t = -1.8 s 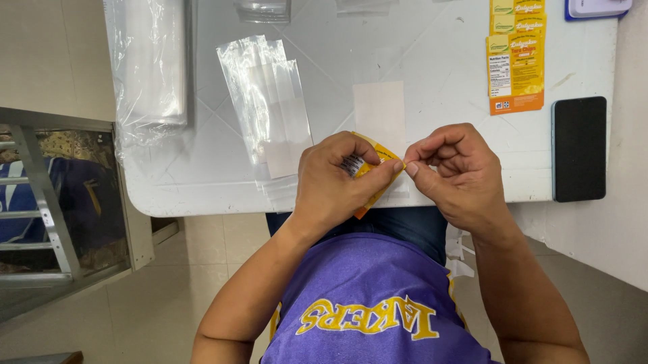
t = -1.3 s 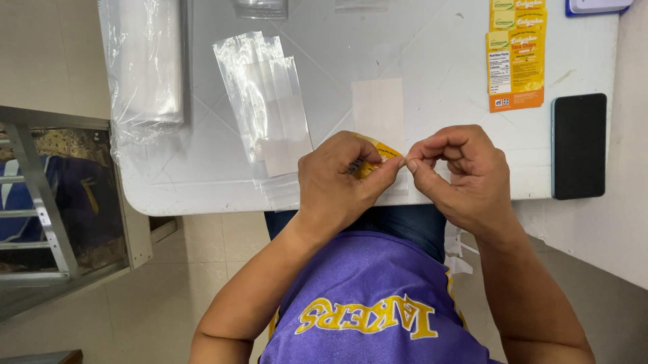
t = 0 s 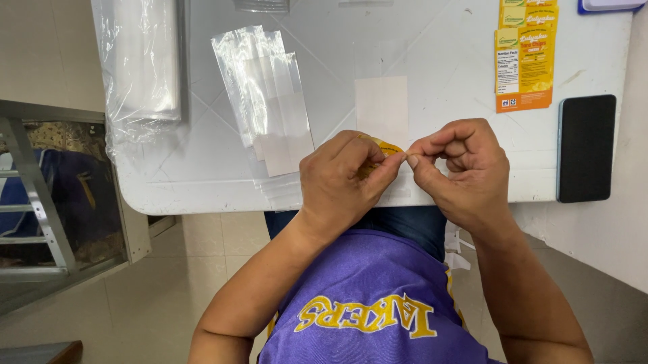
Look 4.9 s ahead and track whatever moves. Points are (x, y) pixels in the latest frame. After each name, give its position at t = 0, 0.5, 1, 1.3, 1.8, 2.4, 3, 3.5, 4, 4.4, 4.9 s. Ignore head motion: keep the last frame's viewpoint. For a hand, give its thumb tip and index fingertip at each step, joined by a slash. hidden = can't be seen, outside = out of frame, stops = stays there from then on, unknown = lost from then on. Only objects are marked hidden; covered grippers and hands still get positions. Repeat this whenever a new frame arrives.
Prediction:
yellow and orange chips label: (377, 155) (377, 154) (378, 161) (379, 155) (382, 144) (381, 124) (374, 129) (378, 125) stops
left hand: (400, 152)/(376, 163) (408, 158)/(382, 162) (409, 172)/(384, 170) (410, 163)/(386, 156) (402, 149)/(382, 134) (402, 156)/(409, 154) (404, 157)/(405, 161) (402, 156)/(402, 165) (401, 157)/(401, 167) (402, 160)/(402, 167) (406, 163)/(402, 167)
right hand: (413, 158)/(434, 143) (417, 164)/(450, 140) (417, 172)/(456, 151) (421, 167)/(458, 147) (423, 158)/(464, 138) (415, 154)/(454, 148) (416, 157)/(450, 155) (419, 161)/(453, 157) (418, 162)/(450, 154) (415, 163)/(448, 151) (419, 164)/(453, 150)

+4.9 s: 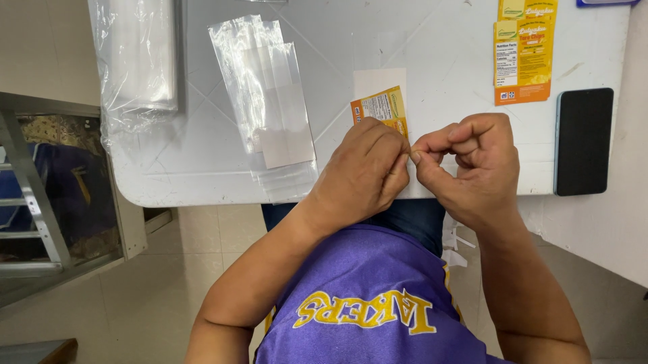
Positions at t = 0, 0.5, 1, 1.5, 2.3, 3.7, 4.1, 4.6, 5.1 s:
yellow and orange chips label: (382, 115) (383, 116) (383, 117) (383, 116) (396, 149) (383, 113) stops
left hand: (406, 152)/(402, 157) (406, 152)/(405, 157) (404, 153)/(406, 157) (405, 154)/(407, 157) (387, 167)/(388, 170) (362, 119)/(359, 64) (360, 114)/(370, 94) (361, 113)/(369, 92) (360, 110)/(369, 87)
right hand: (418, 154)/(453, 139) (422, 156)/(454, 141) (415, 152)/(452, 145) (419, 154)/(452, 144) (433, 129)/(442, 119) (395, 128)/(408, 124) (402, 126)/(410, 123) stops

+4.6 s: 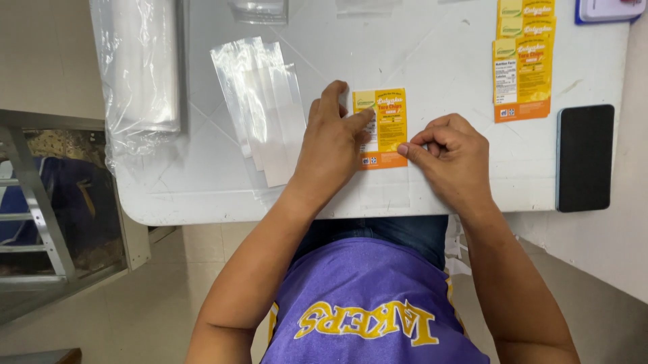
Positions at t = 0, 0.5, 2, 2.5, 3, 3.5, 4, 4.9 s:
yellow and orange chips label: (380, 128) (381, 127) (383, 126) (382, 117) (381, 126) (388, 126) (398, 162) outside
clear plastic bag with paper insert: (380, 131) (380, 131) (380, 131) (380, 131) (381, 134) (391, 135) (396, 171) outside
white backing paper: hidden hidden hidden (378, 154) (454, 271) (457, 280) stops
left hand: (361, 133)/(368, 112) (359, 130)/(368, 107) (362, 130)/(367, 101) (345, 160)/(355, 137) (448, 254)/(460, 253) (458, 265)/(454, 259) (399, 220)/(396, 208) (380, 13)/outside
right hand: (401, 144)/(413, 143) (402, 142)/(413, 143) (407, 81)/(410, 79) (391, 91)/(384, 77) (363, 156)/(383, 76) (384, 143)/(397, 99) (423, 113)/(416, 105) (425, 115)/(420, 104)

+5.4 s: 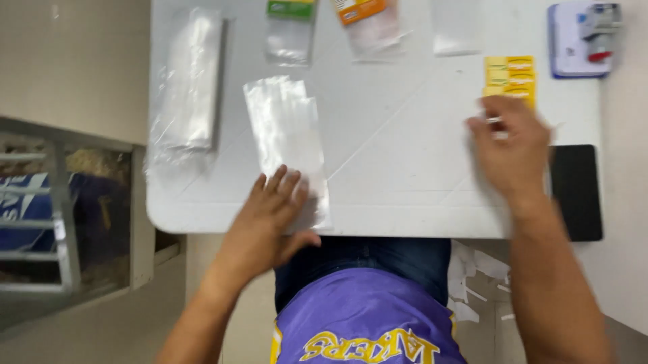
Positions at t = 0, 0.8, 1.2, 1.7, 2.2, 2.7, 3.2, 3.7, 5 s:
yellow and orange chips label: (509, 113) (464, 191) (468, 201) (395, 206) (407, 231) (391, 210) (379, 209) (380, 210) (381, 198)
clear plastic bag with paper insert: (300, 164) (386, 167) (387, 168) (395, 160) stops
left hand: (319, 243)/(308, 185) (397, 239)/(390, 212) (409, 246)/(395, 211) (399, 209)/(375, 178) (385, 242)/(393, 236) (397, 212)/(396, 202) (401, 196)/(384, 196) (403, 202)/(386, 200) (400, 193)/(380, 199)
right hand: (473, 118)/(482, 104) (428, 263)/(454, 213) (487, 222)/(481, 216) (423, 197)/(433, 168) (453, 172)/(468, 153) (415, 197)/(420, 184) (416, 202)/(424, 187) (416, 205)/(430, 189) (410, 196)/(426, 193)

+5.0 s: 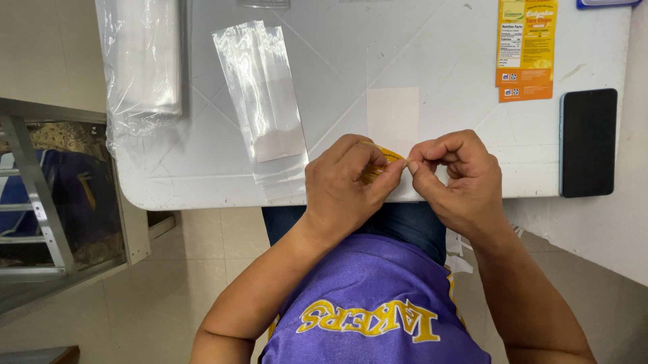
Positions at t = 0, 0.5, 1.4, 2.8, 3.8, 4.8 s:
yellow and orange chips label: (379, 165) (379, 165) (379, 164) (398, 158) (404, 153) (396, 127)
left hand: (400, 160)/(377, 167) (402, 160)/(379, 168) (400, 160)/(376, 167) (393, 161)/(400, 165) (402, 150)/(388, 98) (378, 136)/(375, 111)
right hand: (411, 162)/(429, 158) (415, 166)/(435, 160) (412, 164)/(436, 159) (433, 143)/(449, 142) (418, 156)/(405, 153) (409, 147)/(423, 144)

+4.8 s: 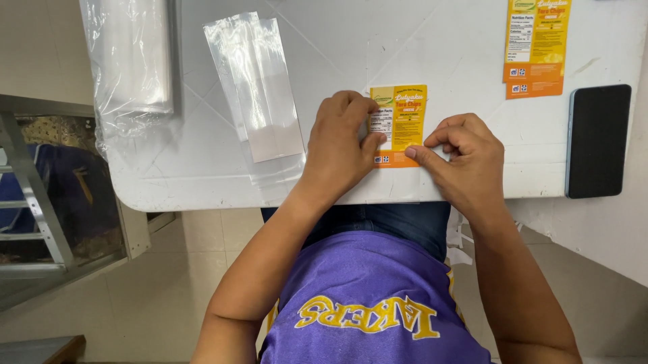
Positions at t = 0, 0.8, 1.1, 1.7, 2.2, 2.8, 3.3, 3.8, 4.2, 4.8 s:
left hand: (378, 135)/(375, 109) (392, 139)/(375, 108) stops

